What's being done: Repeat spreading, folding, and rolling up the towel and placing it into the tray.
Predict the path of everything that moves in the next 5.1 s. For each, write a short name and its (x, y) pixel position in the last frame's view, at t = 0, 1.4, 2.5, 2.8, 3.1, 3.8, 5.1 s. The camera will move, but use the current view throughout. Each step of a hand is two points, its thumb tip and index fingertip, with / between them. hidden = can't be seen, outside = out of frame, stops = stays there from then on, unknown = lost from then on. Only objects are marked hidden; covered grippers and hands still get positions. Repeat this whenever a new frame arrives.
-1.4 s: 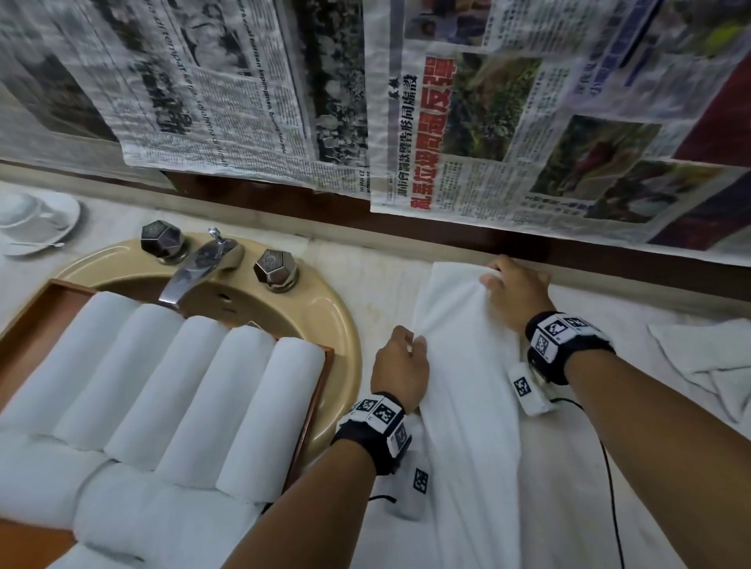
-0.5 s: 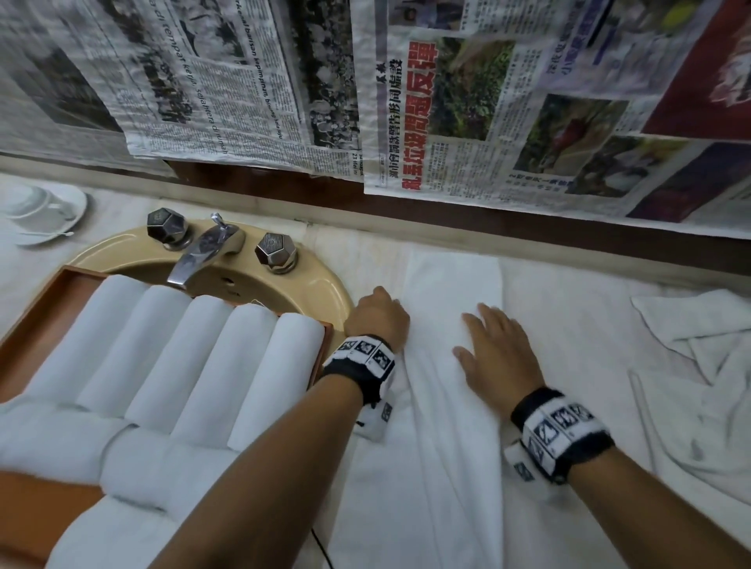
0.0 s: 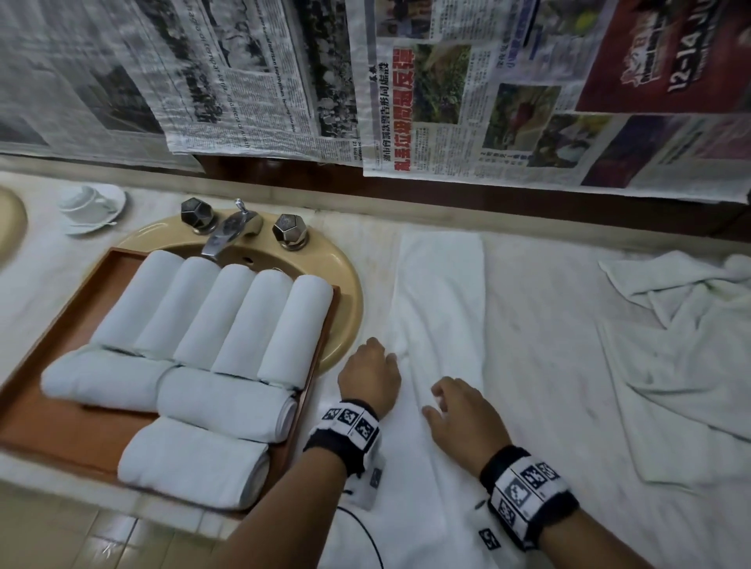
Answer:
white hand towel: (428, 387) (425, 379) (455, 386) (457, 404) (459, 405) (448, 404) (439, 401)
left hand: (390, 352)/(379, 356) (411, 365)/(419, 323) (453, 292)/(445, 264) (405, 397)/(388, 380) (392, 440)/(376, 431) (404, 421)/(383, 444) (431, 377)/(427, 341)
right hand: (426, 406)/(433, 400) (423, 396)/(440, 356) (521, 376)/(520, 377) (530, 461)/(539, 437) (528, 454)/(538, 462) (383, 547)/(392, 502) (444, 425)/(457, 374)

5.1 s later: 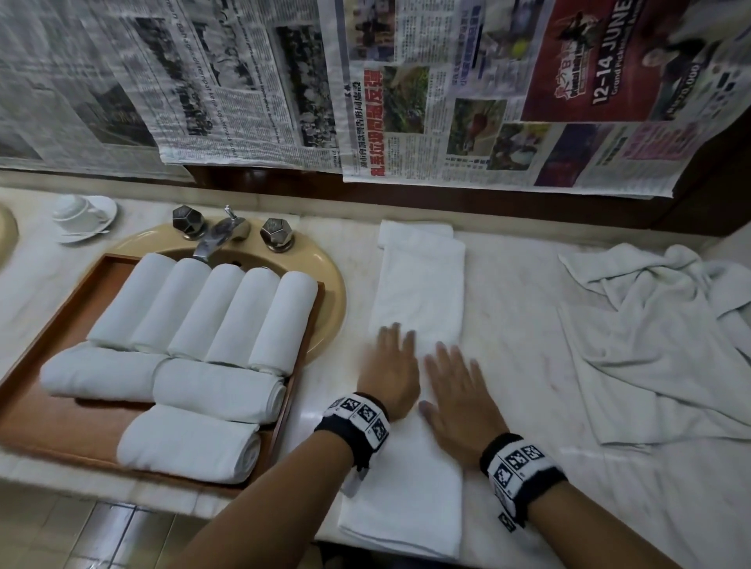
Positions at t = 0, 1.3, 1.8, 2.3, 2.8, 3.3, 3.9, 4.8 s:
white hand towel: (417, 381) (413, 367) (421, 342) (418, 357) (417, 356) (417, 351) (419, 343) (419, 332)
left hand: (409, 360)/(405, 328) (404, 352)/(410, 317) (413, 310)/(416, 281) (387, 383)/(382, 351) (398, 452)/(398, 444) (402, 472)/(386, 462) (400, 414)/(402, 410) (407, 391)/(405, 388)
right hand: (422, 402)/(433, 356) (417, 374)/(432, 339) (371, 450)/(357, 410) (418, 472)/(424, 453) (431, 449)/(426, 449) (436, 476)/(441, 474) (442, 460)/(437, 459) (439, 439)/(435, 432)

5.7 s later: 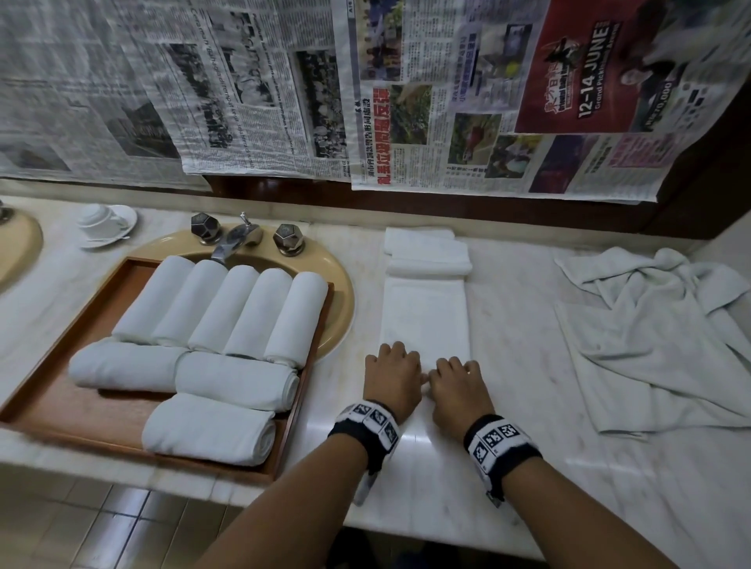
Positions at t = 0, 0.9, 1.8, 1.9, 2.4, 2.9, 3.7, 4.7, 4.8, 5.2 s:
white hand towel: (426, 319) (428, 329) (431, 314) (430, 312) (430, 319) (424, 341) (429, 329) (428, 329) (427, 325) (426, 321)
left hand: (421, 378)/(414, 377) (410, 420)/(416, 410) (412, 377)/(420, 370) (419, 363)/(423, 358) (428, 396)/(424, 383) (430, 412)/(420, 398) (423, 386)/(421, 384) (426, 377)/(422, 363) (418, 383)/(422, 366) (421, 339)/(421, 334)
right hand: (444, 406)/(437, 393) (436, 393)/(431, 387) (433, 375)/(438, 373) (442, 370)/(442, 362) (443, 383)/(437, 370) (446, 430)/(438, 418) (452, 412)/(435, 385) (440, 373)/(431, 361) (437, 362)/(430, 355) (440, 384)/(437, 353)

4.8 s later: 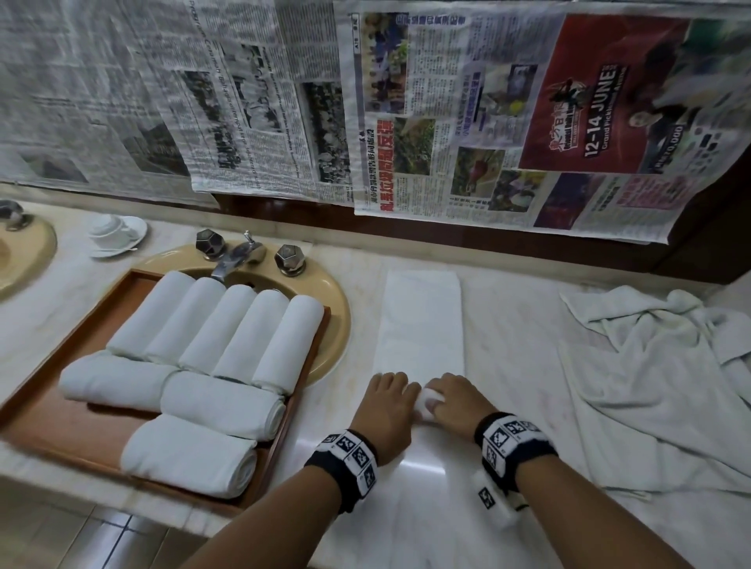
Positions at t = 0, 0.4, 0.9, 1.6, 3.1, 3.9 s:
white hand towel: (421, 358) (421, 353) (422, 383) (420, 376) (424, 336) (429, 335)
left hand: (409, 420)/(414, 401) (415, 372)/(416, 366) (421, 431)/(410, 415) (412, 426)/(408, 401) (424, 355)/(415, 338) (422, 325)/(414, 329)
right hand: (429, 399)/(424, 389) (432, 422)/(430, 389) (435, 402)/(437, 418) (431, 401)/(428, 389) (435, 343)/(429, 332) (428, 351)/(431, 330)

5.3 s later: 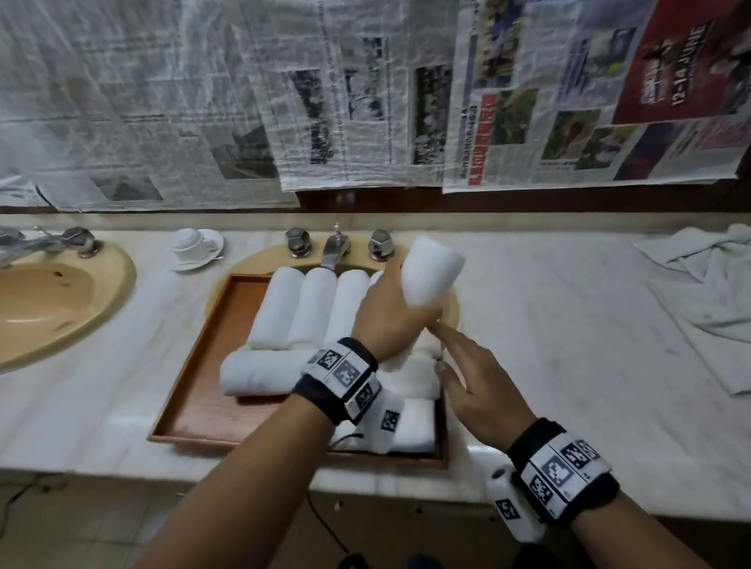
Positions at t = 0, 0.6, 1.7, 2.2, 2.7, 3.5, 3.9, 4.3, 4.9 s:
white hand towel: (420, 287) (264, 412) (276, 413) stops
off-white crumpled towel: (710, 299) (710, 299) (710, 299) (710, 299) (710, 299) (710, 313) (661, 371) (590, 409) (599, 373)
left hand: (441, 306)/(415, 270) (268, 430)/(281, 396) (258, 356)/(247, 347) (448, 355)/(455, 333) (599, 314)/(586, 293) (619, 305)/(605, 280) (606, 309)/(584, 295) (549, 353)/(527, 347) (552, 253)/(544, 244)
right hand: (440, 361)/(431, 322) (355, 384)/(368, 344) (363, 375)/(375, 341) (467, 371)/(469, 357) (691, 320)/(704, 309) (719, 273)/(740, 267) (677, 323)/(682, 312) (591, 376)/(601, 356) (635, 306)/(627, 306)

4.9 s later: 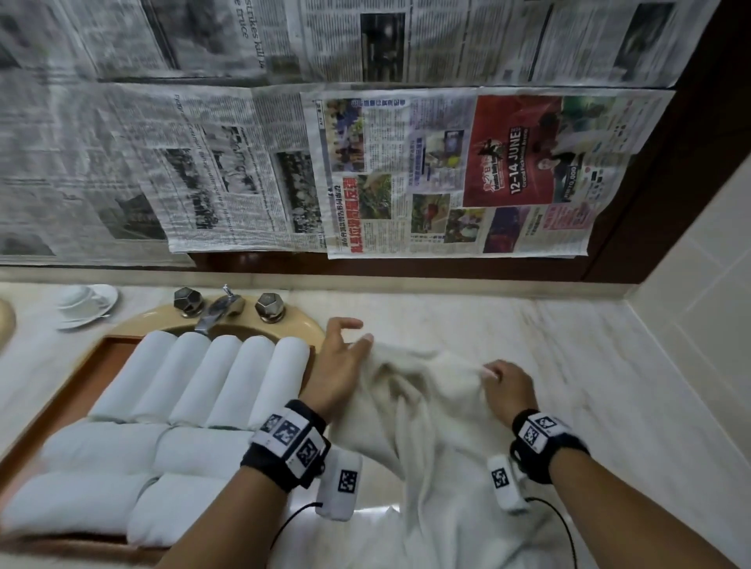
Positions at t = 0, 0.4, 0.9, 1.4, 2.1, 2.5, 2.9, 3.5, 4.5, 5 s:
off-white crumpled towel: (437, 452) (436, 420) (454, 387) (469, 359) (450, 348) (436, 372) (431, 382) (430, 383) (434, 388) (437, 413)
left hand: (369, 335)/(363, 325) (407, 303)/(408, 293) (446, 276)/(451, 271) (354, 326)/(364, 325) (333, 216)/(336, 238) (351, 290)/(342, 283) (365, 392)/(345, 402) (358, 344)/(348, 330) (398, 402)/(386, 413) (321, 471)/(313, 479)
right hand: (486, 378)/(481, 378) (412, 368)/(425, 322) (463, 273)/(455, 278) (537, 226)/(525, 243) (587, 242)/(584, 263) (531, 269)/(529, 273) (426, 385)/(423, 388) (506, 398)/(499, 390) (475, 453)/(461, 428) (519, 456)/(519, 464)

